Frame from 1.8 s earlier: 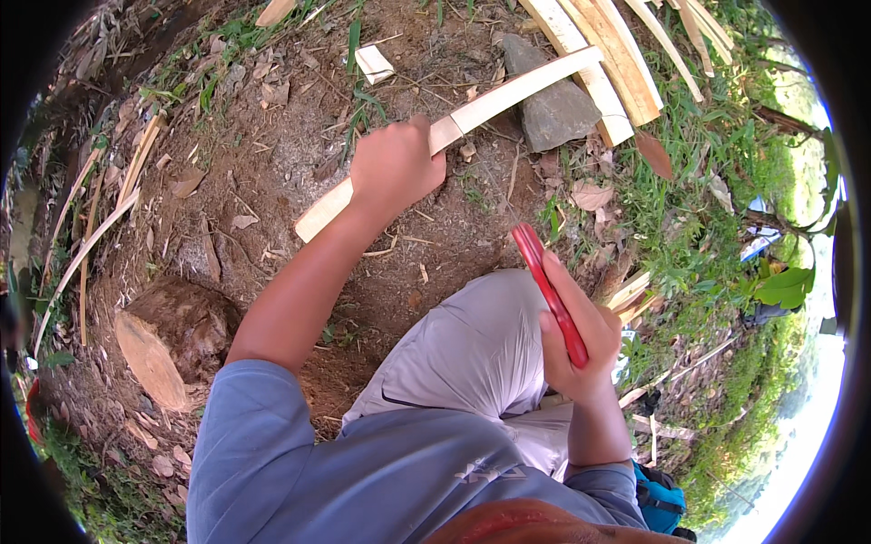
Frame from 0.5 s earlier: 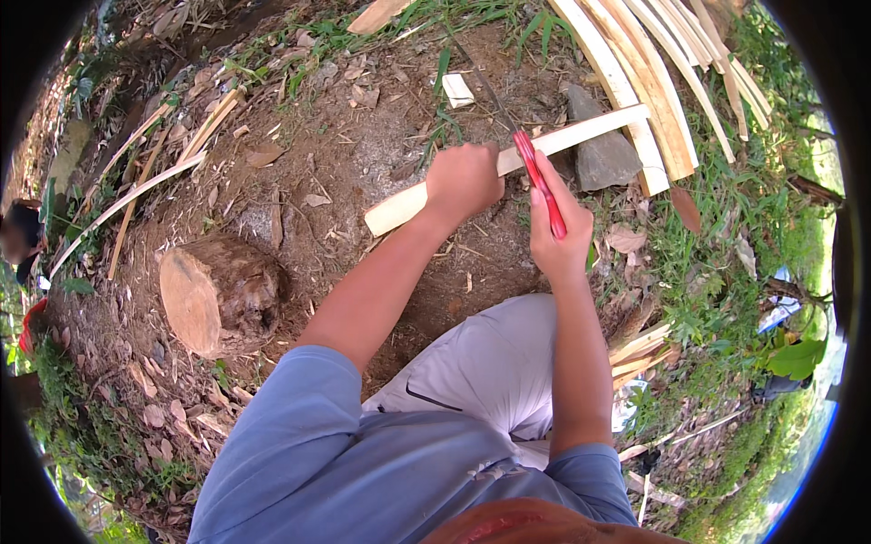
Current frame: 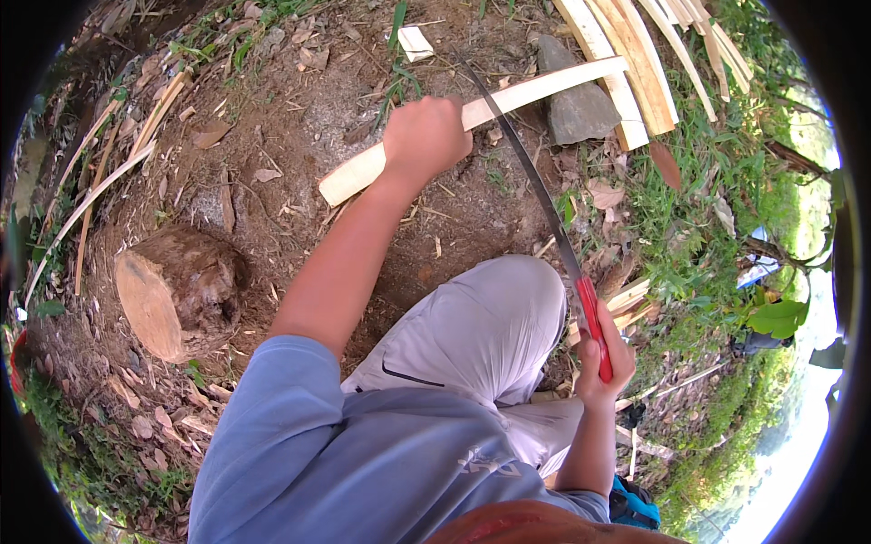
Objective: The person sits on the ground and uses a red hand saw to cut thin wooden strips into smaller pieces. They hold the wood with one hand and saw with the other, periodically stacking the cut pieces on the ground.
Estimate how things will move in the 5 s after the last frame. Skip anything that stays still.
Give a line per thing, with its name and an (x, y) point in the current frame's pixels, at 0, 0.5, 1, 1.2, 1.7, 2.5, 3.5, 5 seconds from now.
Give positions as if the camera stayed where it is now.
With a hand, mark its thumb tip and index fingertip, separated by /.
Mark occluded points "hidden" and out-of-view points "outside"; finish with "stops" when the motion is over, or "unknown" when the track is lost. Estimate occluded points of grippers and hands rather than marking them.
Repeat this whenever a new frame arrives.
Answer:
red-handled hand saw: (569, 258) (578, 258) (536, 313) (507, 297) (536, 239) (559, 304) (558, 313) (507, 122)
pale wooden strip: (472, 116) (467, 105) (478, 132) stops
left hand: (459, 134)/(446, 123) (451, 126)/(440, 113) (454, 147)/(445, 134) (461, 150)/(450, 135) stops
right hand: (588, 337)/(601, 300) (599, 358)/(615, 318) (543, 412)/(558, 376) (530, 409)/(539, 373) (544, 304)/(558, 267) (567, 393)/(583, 356) (561, 400)/(578, 367) (515, 189)/(529, 147)

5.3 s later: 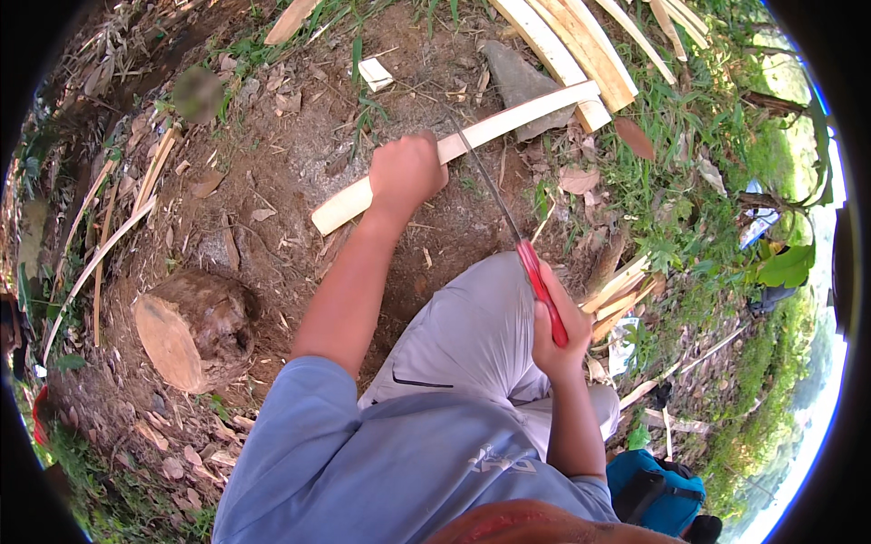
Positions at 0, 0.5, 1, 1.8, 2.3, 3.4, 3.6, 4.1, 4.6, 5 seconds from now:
red-handled hand saw: (520, 241) (528, 254) (467, 135) (473, 135) (477, 148) (473, 153) (479, 137) (480, 130) (476, 137) (484, 134)
left hand: (434, 167)/(420, 155) (435, 159)/(424, 149) (437, 164)/(431, 153) (441, 164)/(433, 153) (438, 162)/(428, 155) (430, 157)/(422, 151) (437, 162)/(427, 154) (441, 163)/(433, 156) (446, 164)/(438, 155) (447, 165)/(442, 155)
right hand: (539, 305)/(546, 268) (548, 324)/(555, 282) (506, 193)/(504, 158) (504, 199)/(508, 163) (497, 207)/(504, 168) (480, 209)/(493, 169) (507, 201)/(515, 168) (516, 196)/(520, 163) (508, 198)/(514, 163) (517, 194)/(524, 162)

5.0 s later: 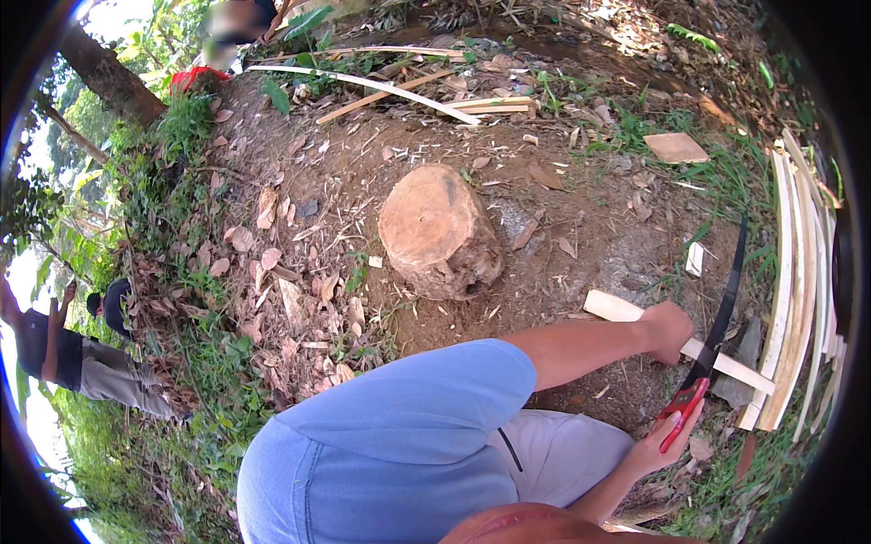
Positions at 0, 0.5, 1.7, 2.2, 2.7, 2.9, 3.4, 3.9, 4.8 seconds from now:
red-handled hand saw: (704, 363) (695, 388) (686, 417) (689, 420) (692, 417) (688, 416) (680, 437) (663, 477) (725, 324)
pale wooden strip: (691, 348) (691, 348) (688, 340) (688, 330) (692, 328) (691, 328) (690, 322) (691, 323) (690, 329)
left hand: (666, 355)/(669, 346) (666, 355)/(667, 345) (676, 345)/(675, 330) (682, 346)/(672, 331) (683, 335)/(670, 320) (685, 343)/(666, 325) (679, 324)/(668, 312) (677, 325)/(669, 312) (679, 333)/(671, 322)
right hand: (680, 414)/(701, 401) (665, 452)/(686, 439) (638, 468)/(674, 454) (655, 470)/(681, 458) (657, 458)/(687, 443) (653, 457)/(684, 443) (643, 484)/(672, 472) (608, 537)/(645, 522) (703, 364)/(724, 348)

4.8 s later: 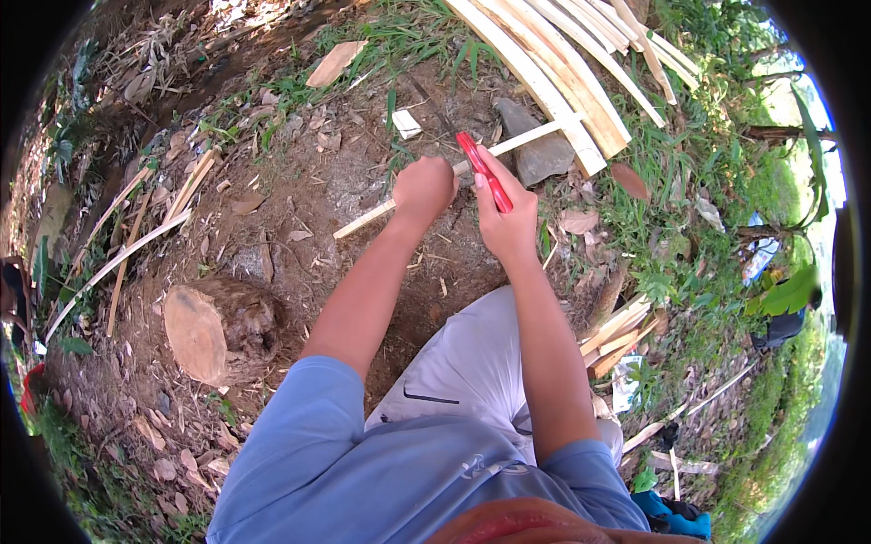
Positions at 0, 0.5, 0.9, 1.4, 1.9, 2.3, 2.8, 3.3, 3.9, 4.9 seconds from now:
red-handled hand saw: (463, 139) (553, 313) (487, 172) (541, 290) (468, 140) (505, 221) (539, 281) (528, 267) (553, 254) (608, 308)
pale wooden strip: (459, 169) (461, 167) (449, 153) (451, 159) (457, 161) (457, 162) (454, 158) (456, 159) (462, 160) (463, 181)
left hand: (453, 181)/(439, 182) (452, 183)/(437, 183) (444, 171)/(428, 171) (444, 176)/(426, 175) (452, 178)/(436, 176) (448, 179)/(433, 174) (444, 169)/(432, 163) (448, 172)/(439, 167) (447, 179)/(434, 171) (478, 201)/(456, 189)
right hand: (481, 184)/(486, 153) (572, 379)/(581, 345) (512, 226)/(517, 194) (563, 358)/(573, 324) (481, 191)/(486, 159) (523, 276)/(532, 244) (562, 364)/(572, 327) (551, 326)/(561, 289) (577, 342)/(593, 309) (610, 375)/(626, 349)

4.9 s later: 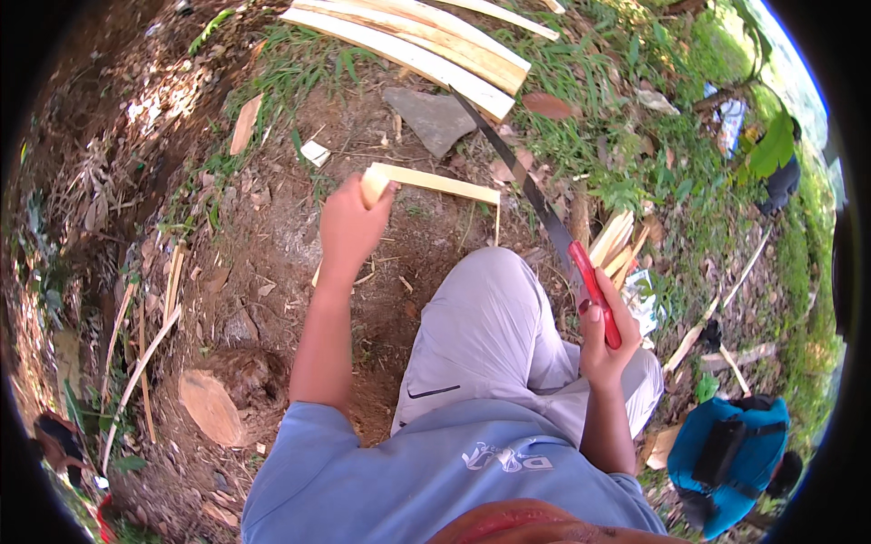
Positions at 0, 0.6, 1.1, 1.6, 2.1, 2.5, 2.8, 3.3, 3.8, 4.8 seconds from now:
red-handled hand saw: (562, 239) (710, 335) (696, 310) (663, 297) (654, 318) (648, 332) (649, 324) (652, 307) (657, 300) (658, 300)
pale wooden strip: (376, 182) (422, 202) (578, 155) (607, 261) (591, 294) (599, 287) (606, 281) (616, 272) (615, 256) (614, 256)
left hand: (397, 194)/(374, 191) (468, 216)/(466, 191) (608, 177)/(598, 160) (656, 239)/(638, 239) (605, 288)/(599, 274) (611, 276)/(606, 273) (613, 277)/(612, 277) (603, 293)/(604, 280) (601, 293)/(602, 281) (595, 294)/(599, 277)
right hand: (592, 307)/(600, 274) (710, 389)/(721, 372) (686, 323)/(698, 316) (650, 316)/(662, 303) (649, 316)/(662, 301) (640, 327)/(660, 305) stops

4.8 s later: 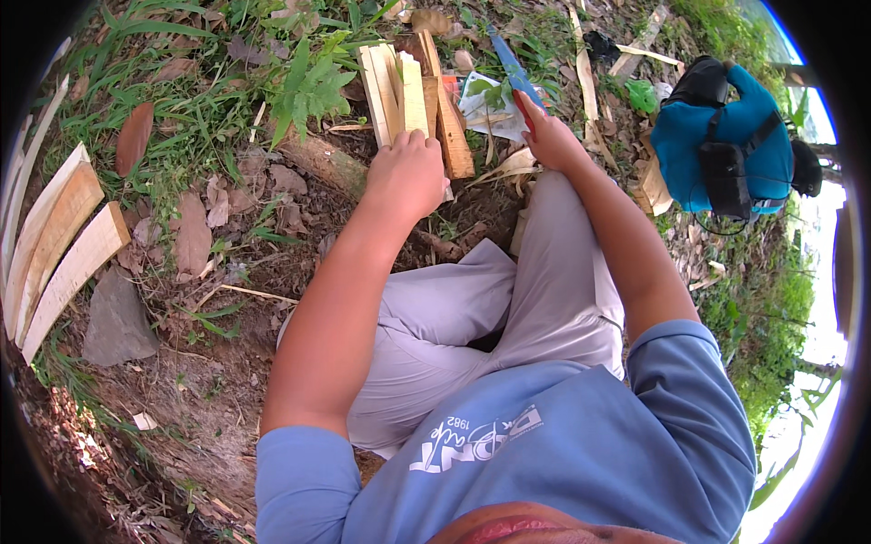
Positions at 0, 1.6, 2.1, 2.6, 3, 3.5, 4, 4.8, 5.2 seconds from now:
red-handled hand saw: (520, 84) (528, 120) (522, 104) (523, 98) (521, 89) (519, 86) (518, 85) (521, 88) (526, 105)

